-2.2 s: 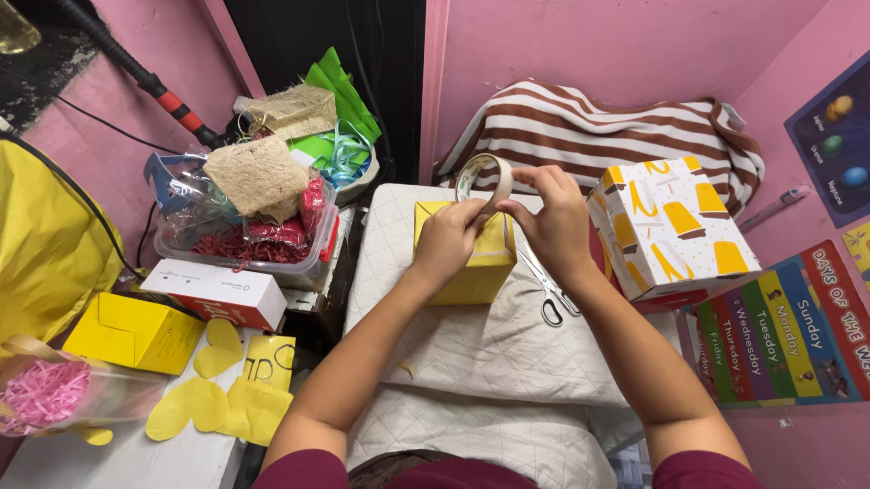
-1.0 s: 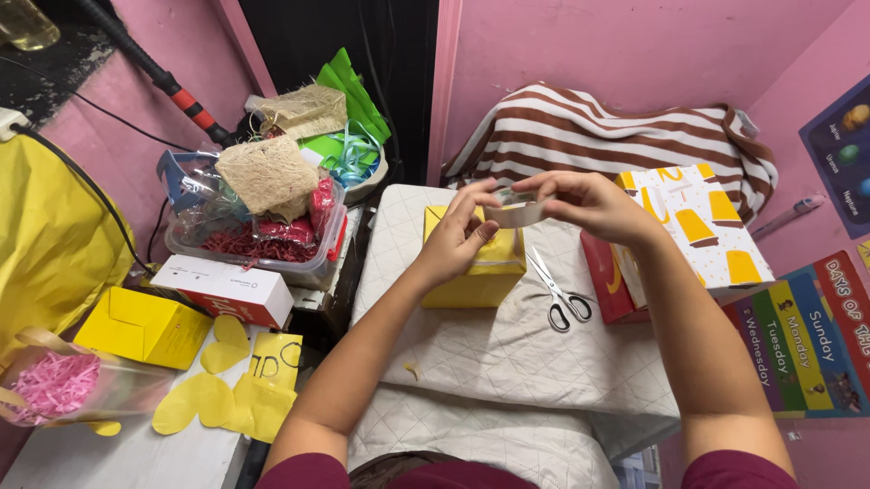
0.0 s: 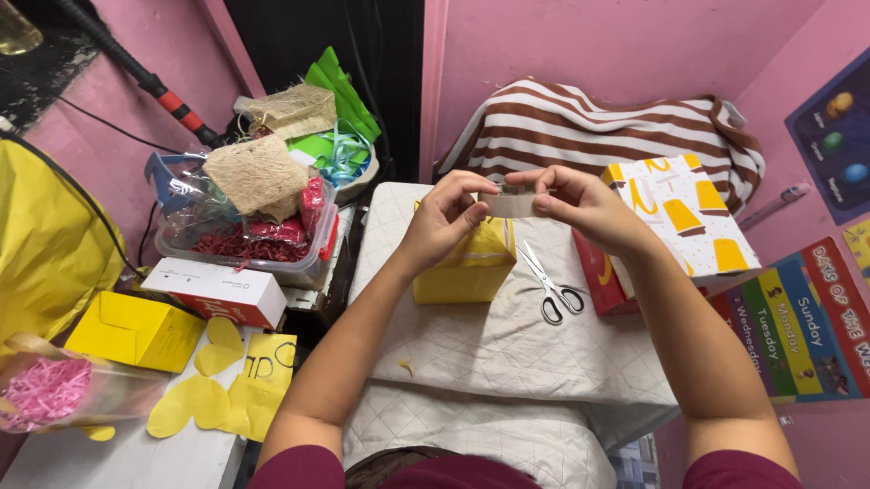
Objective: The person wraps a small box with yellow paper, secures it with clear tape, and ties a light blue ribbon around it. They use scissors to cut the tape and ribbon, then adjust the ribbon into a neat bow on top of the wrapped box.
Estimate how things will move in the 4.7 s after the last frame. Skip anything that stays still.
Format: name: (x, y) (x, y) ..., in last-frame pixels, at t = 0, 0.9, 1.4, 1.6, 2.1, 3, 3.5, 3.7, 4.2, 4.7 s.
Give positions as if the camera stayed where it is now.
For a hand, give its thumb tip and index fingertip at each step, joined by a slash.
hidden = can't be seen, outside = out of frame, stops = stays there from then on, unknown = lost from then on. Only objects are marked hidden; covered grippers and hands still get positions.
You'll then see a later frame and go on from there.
roll of clear tape: (510, 201) (559, 219) (579, 199) (567, 202) (564, 212) (563, 206) (559, 208) (565, 204) (567, 205) (592, 209)
left hand: (488, 207)/(495, 194) (549, 211)/(544, 211) (582, 243)/(573, 198) (571, 239)/(571, 204) (578, 248)/(588, 227) (575, 246)/(592, 219) (577, 243)/(589, 222) (579, 237)/(579, 233) (580, 236)/(585, 225) (597, 218)/(606, 182)
right hand: (538, 200)/(540, 203) (564, 240)/(566, 231) (601, 214)/(570, 201) (577, 231)/(582, 222) (589, 233)/(604, 209) (584, 232)/(604, 225) (601, 221)/(605, 210) (606, 210)/(615, 206) (598, 217)/(612, 212) (612, 207)/(623, 205)

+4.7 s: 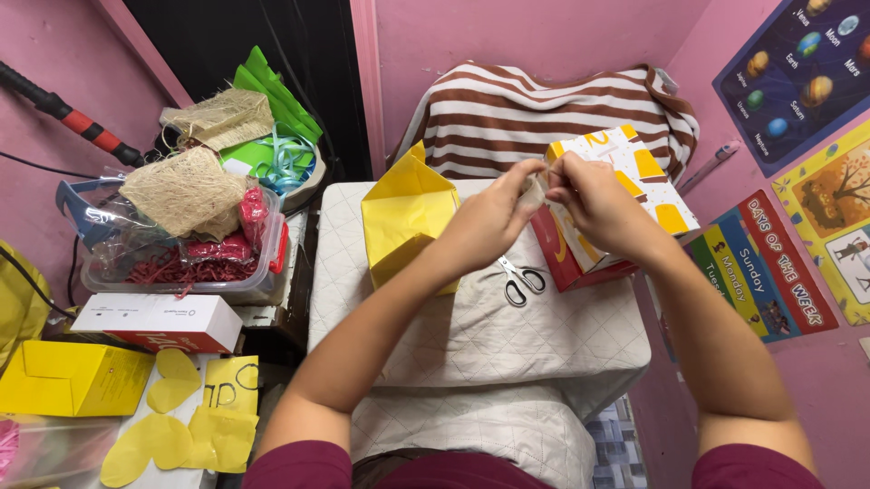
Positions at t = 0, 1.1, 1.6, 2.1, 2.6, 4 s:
roll of clear tape: (530, 194) (540, 223) (503, 186) (466, 197) (456, 213) hidden
scissors with black and white handles: (515, 274) (512, 276) (524, 271) (562, 215) (532, 193) hidden
left hand: (535, 203)/(540, 167) (534, 179)/(533, 179) (509, 188)/(508, 149) (465, 198)/(486, 151) (454, 213)/(478, 171) (529, 229)/(550, 179)
right hand: (550, 190)/(560, 186) (520, 295)/(526, 280) (532, 289)/(530, 274) (563, 246)/(565, 212) (533, 218)/(531, 197) (509, 235)/(526, 218)

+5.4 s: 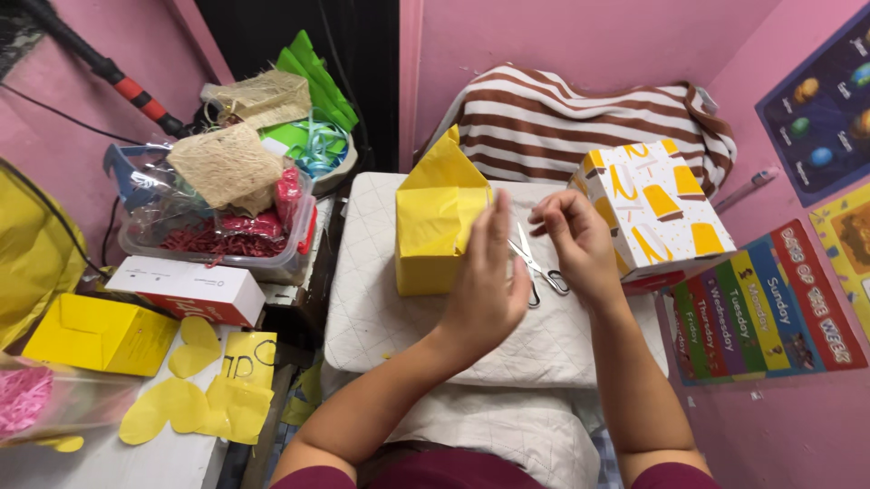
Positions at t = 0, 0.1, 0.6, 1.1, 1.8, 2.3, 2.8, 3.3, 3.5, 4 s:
left hand: (525, 263)/(506, 196) (501, 267)/(465, 197) (435, 263)/(431, 241) (443, 228)/(428, 221) (440, 208)/(429, 180) (438, 202)/(438, 192) (436, 197)/(426, 184) (435, 198)/(425, 182) (435, 198)/(423, 181) (427, 197)/(425, 179)
right hand: (549, 210)/(544, 214) (533, 194)/(532, 187) (455, 192)/(454, 140) (480, 217)/(458, 179) (448, 222)/(460, 162) (459, 185)/(462, 189) (442, 197)/(451, 193) (442, 198)/(453, 178) (441, 186)/(449, 181) (436, 190)/(447, 192)

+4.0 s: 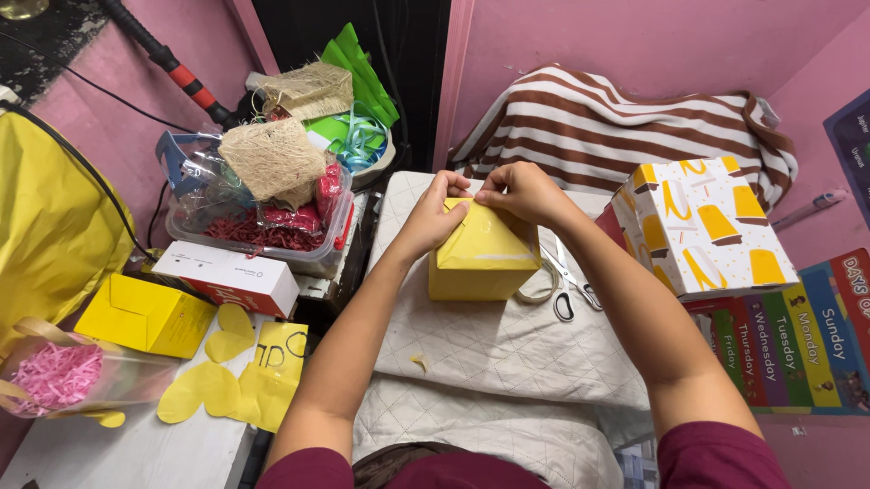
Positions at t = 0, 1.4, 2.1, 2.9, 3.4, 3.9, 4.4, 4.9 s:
roll of clear tape: (536, 284) (536, 284) (528, 282) (512, 220) (491, 202) (488, 202) (489, 206) (483, 233)
box wrapped in yellow paper: (483, 250) (462, 245) (466, 261) stops
left hand: (468, 204)/(466, 186) (420, 238)/(422, 203) (476, 245)/(469, 203) (487, 223)/(492, 209) (466, 213)/(469, 206) (468, 216)/(467, 207) (467, 218)/(462, 200) (463, 219)/(479, 209)
right hand: (477, 199)/(487, 201) (507, 255)/(511, 219) (529, 266)/(534, 245) (533, 209)/(527, 190) (503, 231)/(518, 201) (502, 227)/(520, 198) (501, 235)/(526, 194) (509, 247)/(505, 210)

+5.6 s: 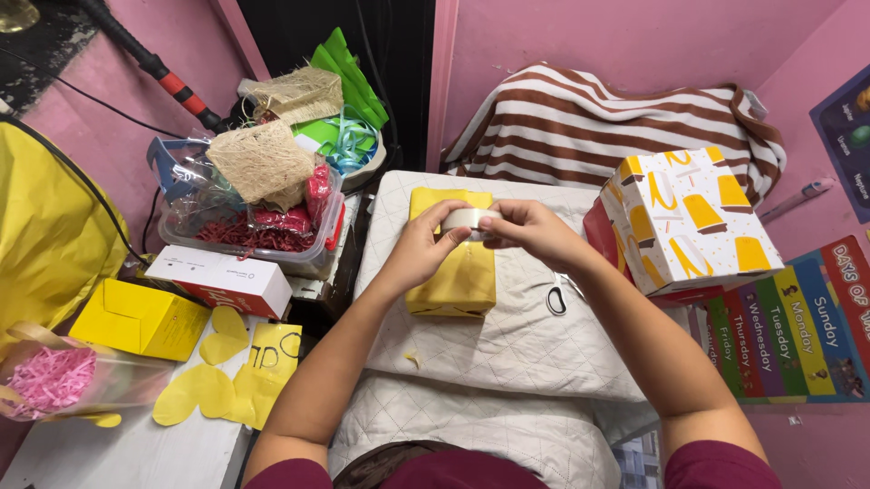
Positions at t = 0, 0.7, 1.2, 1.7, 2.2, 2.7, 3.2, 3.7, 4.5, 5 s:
roll of clear tape: (470, 223) (475, 231) (470, 225) (474, 226) (476, 232) (474, 233) (475, 232) (474, 229) (461, 210) (445, 190)
left hand: (467, 230)/(466, 206) (470, 239)/(473, 217) (444, 223)/(459, 207) (459, 234)/(470, 215) (465, 240)/(475, 221) (446, 229)/(462, 214) (443, 226)/(463, 213) (440, 226)/(460, 210) (481, 221)/(479, 215) (477, 211)/(474, 202)
right hand: (483, 222)/(480, 230) (490, 242)/(489, 244) (506, 234)/(495, 232) (501, 239)/(501, 240) (499, 245)/(489, 236) (506, 241)/(502, 246) (512, 227)/(500, 235) (509, 232)/(504, 241) (489, 216)/(486, 191) (483, 197)/(485, 189)

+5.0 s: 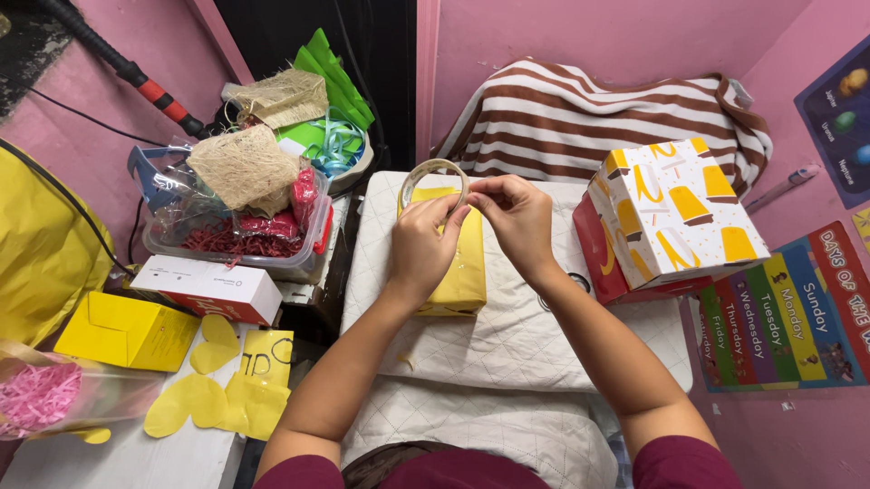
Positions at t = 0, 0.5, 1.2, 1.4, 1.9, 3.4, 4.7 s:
roll of clear tape: (434, 190) (431, 191) (432, 194) (433, 197) (441, 194) (514, 243) (498, 224)
scissors with black and white handles: (574, 281) (574, 281) (574, 281) (574, 281) (574, 281) (574, 281) (588, 235)
left hand: (466, 210)/(463, 201) (466, 211)/(461, 205) (469, 214)/(461, 205) (470, 217)/(462, 208) (475, 217)/(467, 209) (533, 234)/(519, 222) (514, 211)/(507, 201)
right hand: (471, 196)/(474, 188) (470, 196)/(470, 186) (470, 199)/(471, 190) (470, 201)/(471, 196) (482, 198)/(478, 191) (538, 221)/(546, 218) (559, 265)/(570, 242)

